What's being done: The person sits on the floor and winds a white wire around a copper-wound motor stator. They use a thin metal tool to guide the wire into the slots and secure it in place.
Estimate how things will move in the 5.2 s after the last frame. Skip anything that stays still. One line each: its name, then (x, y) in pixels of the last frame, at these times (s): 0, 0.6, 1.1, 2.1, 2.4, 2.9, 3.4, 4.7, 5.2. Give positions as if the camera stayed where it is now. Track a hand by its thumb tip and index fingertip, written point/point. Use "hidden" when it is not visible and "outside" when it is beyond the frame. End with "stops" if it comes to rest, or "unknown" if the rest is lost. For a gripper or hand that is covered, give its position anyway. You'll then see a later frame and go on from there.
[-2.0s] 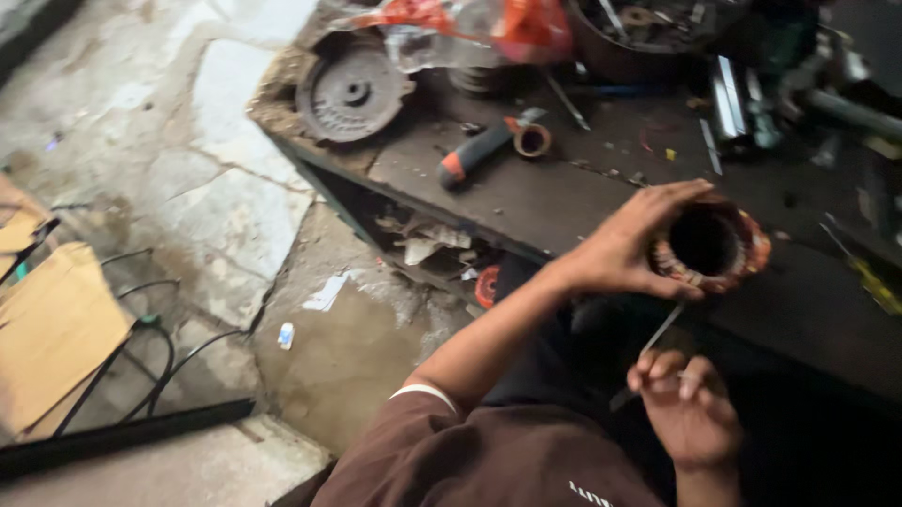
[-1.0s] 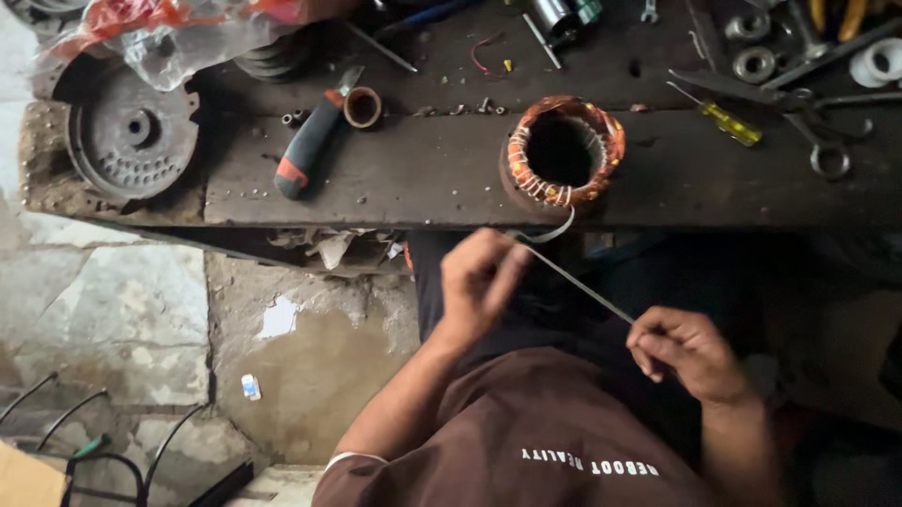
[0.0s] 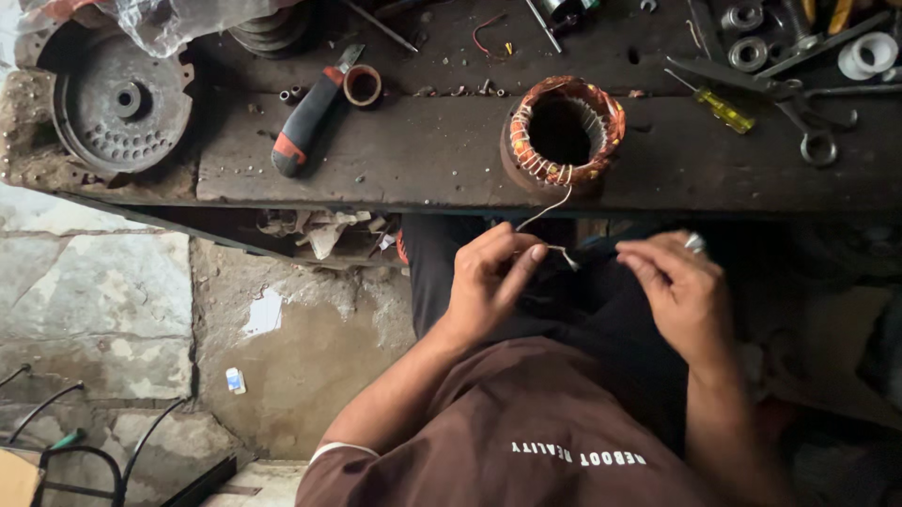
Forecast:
white binding wire: (543, 215) (587, 237) (600, 273) (582, 244) (563, 255) (594, 242) (601, 235) (571, 254) (583, 256)
thin metal wire needle: (603, 258) (593, 230) (583, 199) (564, 149) (554, 158) (604, 136) (601, 133) (601, 145) (595, 151)
left hand: (540, 251)/(537, 249) (540, 218)/(558, 221) (572, 222)/(572, 210) (478, 145)/(459, 126) stops
right hand: (628, 259)/(623, 248) (609, 181)/(620, 179) (593, 187)/(599, 175) (576, 139)/(577, 131) (565, 148)/(561, 136) (570, 135)/(570, 130) (572, 126)/(578, 122) (584, 134)/(590, 132) (570, 152)/(574, 143)

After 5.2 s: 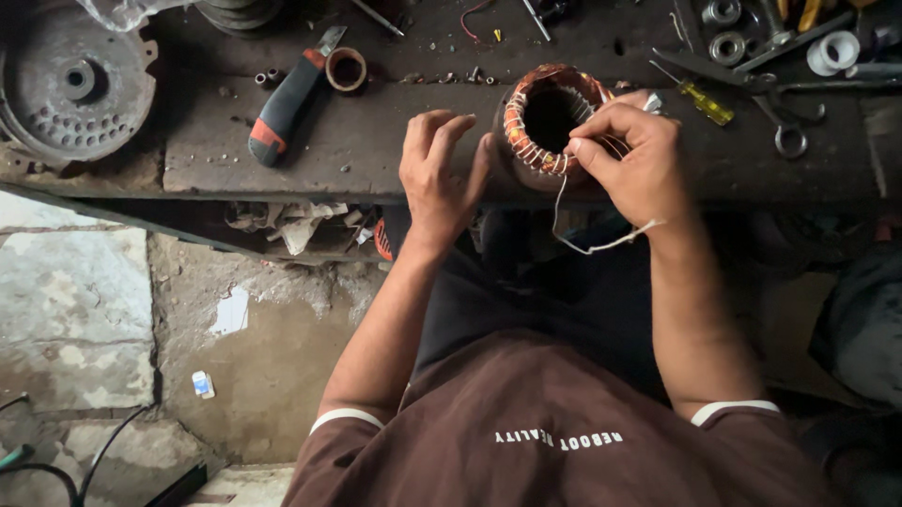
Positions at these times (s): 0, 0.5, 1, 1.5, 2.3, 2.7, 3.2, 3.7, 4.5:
copper-wound motor stator: (555, 121) (552, 117) (558, 103) (564, 114) (555, 118) (555, 118) (555, 118) (555, 118) (547, 110)
white binding wire: (586, 251) (599, 224) (522, 240) (524, 237) (578, 211) (567, 195) (564, 279) (540, 234) (532, 211)
thin metal wire needle: (599, 145) (563, 142) (532, 185) (565, 171) (577, 196) (583, 209) (608, 262) (569, 154) (557, 152)
left hand: (487, 137)/(469, 118) (504, 134)/(491, 116) (567, 131)/(559, 122) (551, 155)/(546, 137) (573, 245)/(565, 223) (571, 243)/(562, 243) (562, 222)/(546, 218) (471, 125)/(457, 121) (520, 152)/(516, 107)
right hand: (574, 145)/(578, 136) (564, 132)/(567, 133) (561, 164)/(579, 132) (580, 190)/(604, 166) (584, 217)/(597, 215) (585, 229)/(605, 214) (603, 146)/(605, 139) (572, 135)/(572, 124) (559, 142)/(562, 139)

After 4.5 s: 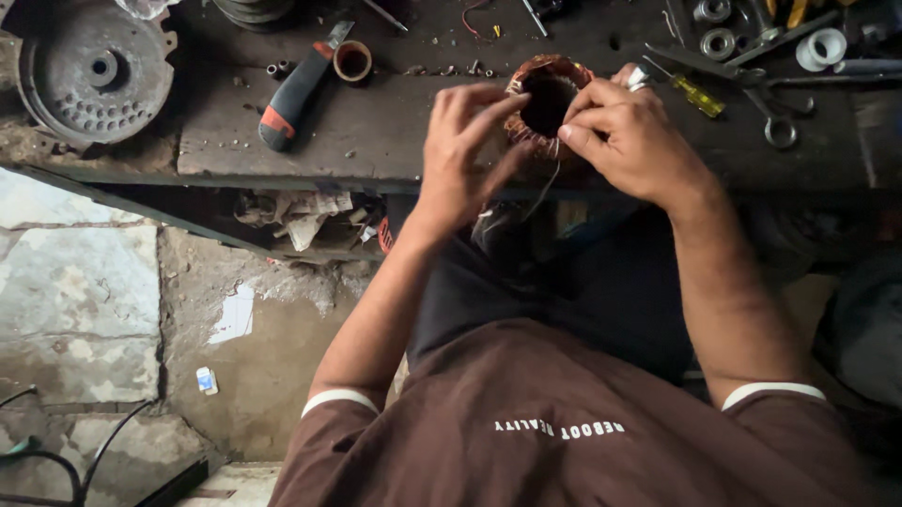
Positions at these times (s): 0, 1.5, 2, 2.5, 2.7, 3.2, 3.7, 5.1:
copper-wound motor stator: (550, 107) (608, 108) (584, 110) (572, 104) (570, 110) (568, 109) (583, 131) (540, 106)
white binding wire: (536, 204) (625, 88) (609, 224) (616, 237) (613, 224) (531, 193) (567, 184) (541, 185)
left hand: (524, 143)/(519, 99) (624, 67)/(634, 11) (569, 154)/(579, 137) (577, 165)/(586, 136) (572, 162)/(575, 139) (524, 102)/(509, 74) (541, 115)/(522, 98) (539, 108)/(506, 54)
right hand: (562, 136)/(565, 134) (655, 227)/(649, 225) (682, 321)/(684, 322) (696, 334)/(693, 331) (681, 305)/(687, 297) (523, 274)/(520, 256) (563, 274)/(561, 263) (540, 188)/(557, 180)

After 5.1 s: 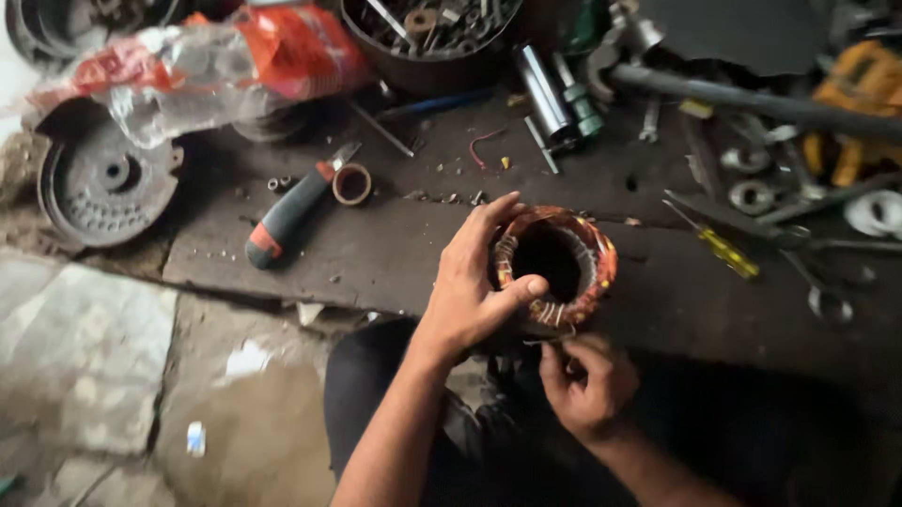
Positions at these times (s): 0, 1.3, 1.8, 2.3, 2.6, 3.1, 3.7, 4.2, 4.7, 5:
copper-wound motor stator: (554, 266) hidden hidden hidden (631, 297) (621, 272) (624, 281) (618, 283) (617, 277) (608, 276)
white binding wire: (557, 338) hidden hidden (642, 409) (670, 406) (621, 374) (626, 346) (619, 342) (622, 376) (712, 419)
right hand: (555, 339)/(576, 338) (605, 354)/(612, 344) (620, 363)/(608, 343) (607, 435)/(600, 409) (716, 498)/(684, 454) (693, 377)/(665, 406) (693, 387)/(661, 402) (668, 392)/(636, 400) (705, 390)/(675, 420) (797, 496)/(741, 498)

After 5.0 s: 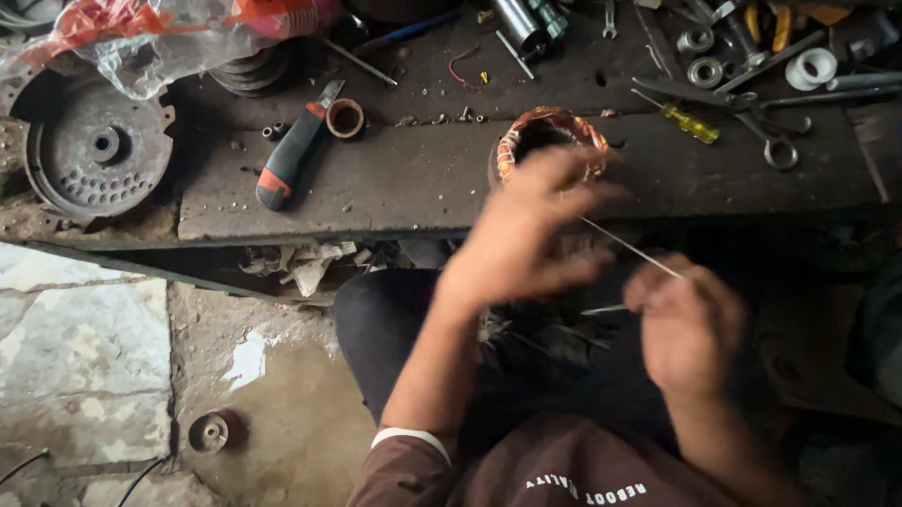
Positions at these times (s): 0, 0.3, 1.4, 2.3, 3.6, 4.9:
white binding wire: (634, 249) (682, 290) (590, 191) (533, 170) (480, 192) (495, 218)
thin metal wire needle: hidden hidden hidden (603, 154) (578, 170) hidden
left hand: (599, 262)/(615, 187) (665, 290)/(688, 257) (584, 220)/(566, 169) (549, 198)/(558, 165) (432, 114)/(424, 103) (474, 159)/(470, 131)
right hand: (695, 282)/(663, 305) (748, 312)/(722, 332) (623, 213)/(615, 202) (619, 165)/(619, 157) (562, 167)/(554, 162) (558, 197)/(559, 182)

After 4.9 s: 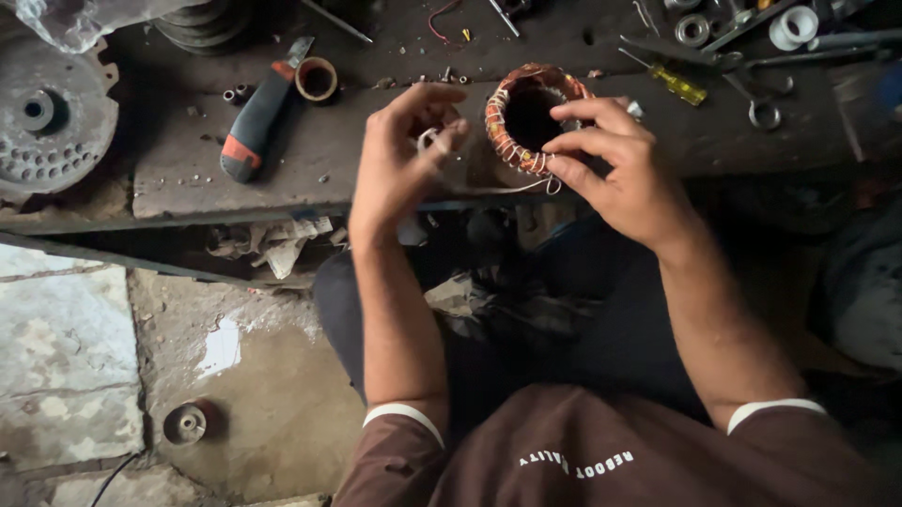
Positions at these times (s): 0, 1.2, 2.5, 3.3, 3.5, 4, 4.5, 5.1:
copper-wound motor stator: (540, 120) (559, 115) (571, 109) (564, 114) (558, 116) (542, 117) (542, 121) (534, 122)
white binding wire: (486, 189) (486, 198) (505, 93) (558, 176) (557, 208) (625, 235) (529, 212) hidden
left hand: (463, 124)/(459, 92) (528, 115)/(522, 101) (570, 158)/(558, 150) (553, 178)/(566, 140) (546, 176)/(549, 153) (550, 183)/(559, 147) (541, 174)/(546, 146) (557, 172)/(546, 144)
right hand: (554, 165)/(554, 148) (564, 185)/(580, 173) (649, 230)/(645, 227) (626, 242)/(623, 242) (632, 274)/(626, 276) (740, 326)/(728, 327) (594, 216)/(600, 197) (541, 200)/(534, 202)

